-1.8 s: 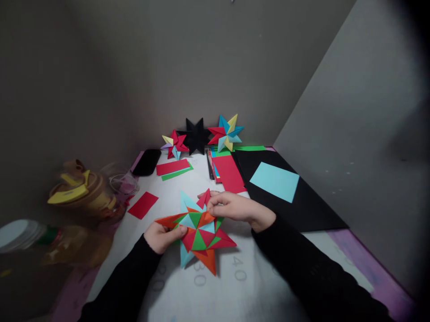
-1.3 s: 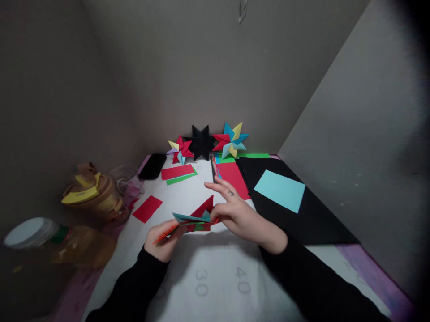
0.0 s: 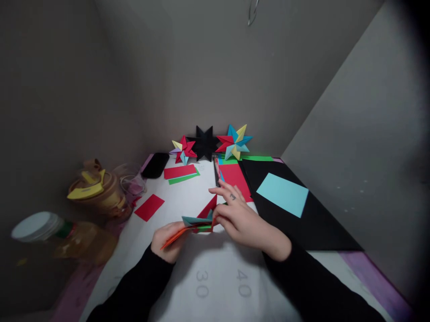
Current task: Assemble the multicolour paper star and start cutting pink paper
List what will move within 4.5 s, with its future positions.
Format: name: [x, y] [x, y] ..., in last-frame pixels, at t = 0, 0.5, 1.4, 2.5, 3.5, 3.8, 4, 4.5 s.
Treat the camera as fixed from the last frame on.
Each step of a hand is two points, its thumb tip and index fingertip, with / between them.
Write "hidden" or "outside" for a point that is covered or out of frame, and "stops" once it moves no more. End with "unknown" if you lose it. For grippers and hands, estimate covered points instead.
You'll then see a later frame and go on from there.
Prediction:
red, green, orange and light blue paper star: [196, 224] [194, 227] [197, 220] [204, 226] [204, 228] [201, 228] [198, 228] [199, 232]
left hand: [188, 229]/[196, 226] [187, 235]/[193, 224] [188, 226]/[188, 220] [195, 229]/[195, 223] [197, 226]/[199, 223] [188, 219]/[180, 205] [173, 211]/[162, 198] [187, 225]/[193, 219]
right hand: [221, 217]/[216, 224] [210, 223]/[217, 219] [213, 211]/[211, 215] [212, 210]/[211, 217] [210, 211]/[212, 216] [213, 203]/[208, 206] [211, 207]/[205, 190] [210, 211]/[203, 201]

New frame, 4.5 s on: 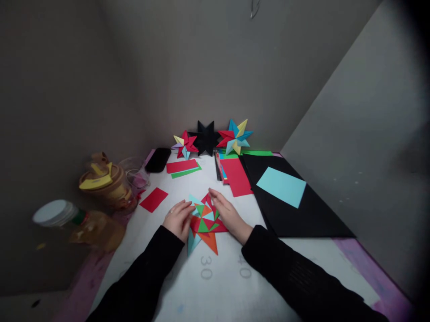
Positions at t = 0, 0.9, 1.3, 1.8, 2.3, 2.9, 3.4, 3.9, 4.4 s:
left hand: [191, 214]/[196, 209] [202, 232]/[201, 209] [202, 232]/[200, 209] [203, 232]/[200, 209] [203, 229]/[202, 209] [202, 228]/[204, 208] [207, 231]/[209, 211] [157, 206]/[161, 190] [162, 204]/[163, 188]
right hand: [212, 202]/[205, 192] [208, 206]/[209, 208] [206, 207]/[206, 206] [207, 203]/[205, 207] [204, 206]/[207, 210] [214, 198]/[208, 201] [216, 216]/[209, 213] [181, 217]/[184, 197] [205, 190]/[202, 179]

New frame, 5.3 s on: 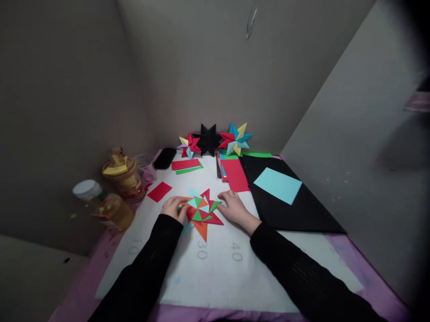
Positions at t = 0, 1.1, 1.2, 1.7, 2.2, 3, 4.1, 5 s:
red, green, orange and light blue paper star: [200, 209] [206, 171] [209, 170] [211, 163] [212, 174] [209, 173] [206, 168] [195, 159]
left hand: [186, 205]/[187, 201] [187, 168]/[183, 169] [188, 166]/[184, 170] [188, 162]/[182, 163] [188, 164]/[185, 165] [202, 179]/[199, 182] [189, 171]/[189, 166] [183, 170]/[188, 162]
right hand: [219, 205]/[218, 200] [226, 166]/[230, 173] [230, 164]/[233, 171] [236, 159]/[236, 160] [224, 175]/[228, 176] [217, 174]/[222, 178] [228, 164]/[227, 167] [235, 158]/[220, 167]

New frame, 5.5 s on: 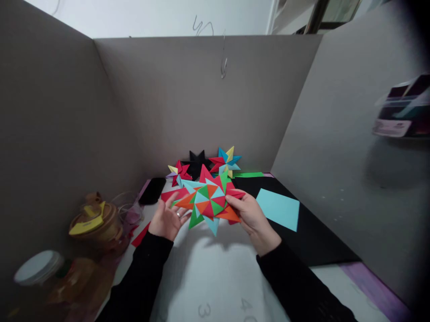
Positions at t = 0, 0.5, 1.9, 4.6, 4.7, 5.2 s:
red, green, orange and light blue paper star: [209, 199] [223, 200] [256, 160] [262, 167] stops
left hand: [168, 198]/[175, 189] [192, 210]/[189, 207] [199, 221]/[198, 222] [278, 305]/[275, 295] [265, 267]/[259, 256] [256, 216]/[254, 218]
right hand: [225, 196]/[225, 194] [236, 199]/[233, 197] [267, 156]/[265, 157] [256, 229]/[263, 216] [259, 230]/[262, 218] [276, 235]/[265, 220]

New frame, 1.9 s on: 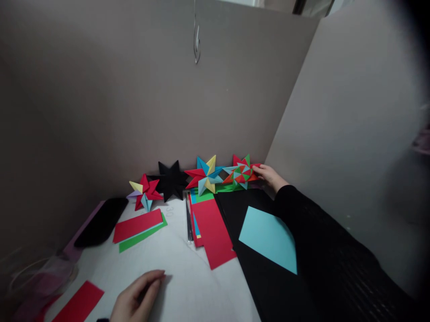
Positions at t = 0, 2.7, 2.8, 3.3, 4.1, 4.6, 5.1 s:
red, green, orange and light blue paper star: [242, 173] [255, 201] [255, 201] [255, 201] [228, 177] [236, 180] [255, 175]
stack of black sheets with light blue paper: [275, 246] [275, 243] [276, 243] [283, 255] [275, 272] [273, 272] [277, 274]
right hand: [253, 166]/[251, 167] [245, 277]/[253, 252] [250, 278]/[252, 255] [274, 291]/[257, 262] [224, 168]/[225, 165] [231, 165]/[235, 167] [255, 151]/[254, 150]

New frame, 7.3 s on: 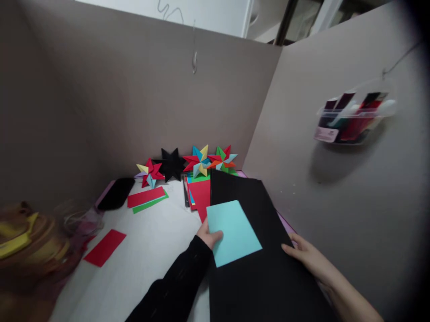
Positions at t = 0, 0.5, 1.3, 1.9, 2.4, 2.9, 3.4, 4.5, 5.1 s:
stack of black sheets with light blue paper: [249, 236] [226, 241] [170, 272] [218, 257] [223, 262] [218, 264] [218, 266] [255, 220] [257, 224]
yellow and black utility knife: hidden [267, 225] [243, 212] [142, 240] stops
small metal scissors: hidden hidden [265, 211] [265, 211] [262, 206] [261, 208] [150, 216] [124, 217] [124, 217]
left hand: [224, 233]/[219, 215] [192, 245]/[194, 229] [145, 281]/[145, 270] [191, 268]/[191, 249] [196, 268]/[199, 250] [194, 273]/[198, 251] [193, 270]/[196, 247] [238, 220]/[231, 210] [237, 237]/[227, 212]
right hand: [281, 243]/[273, 236] [258, 249]/[248, 230] [246, 220]/[246, 217] [141, 240]/[149, 219] [261, 207]/[266, 205] [256, 197]/[260, 194] [153, 215]/[153, 207] [273, 260]/[270, 238] [321, 259]/[316, 253]

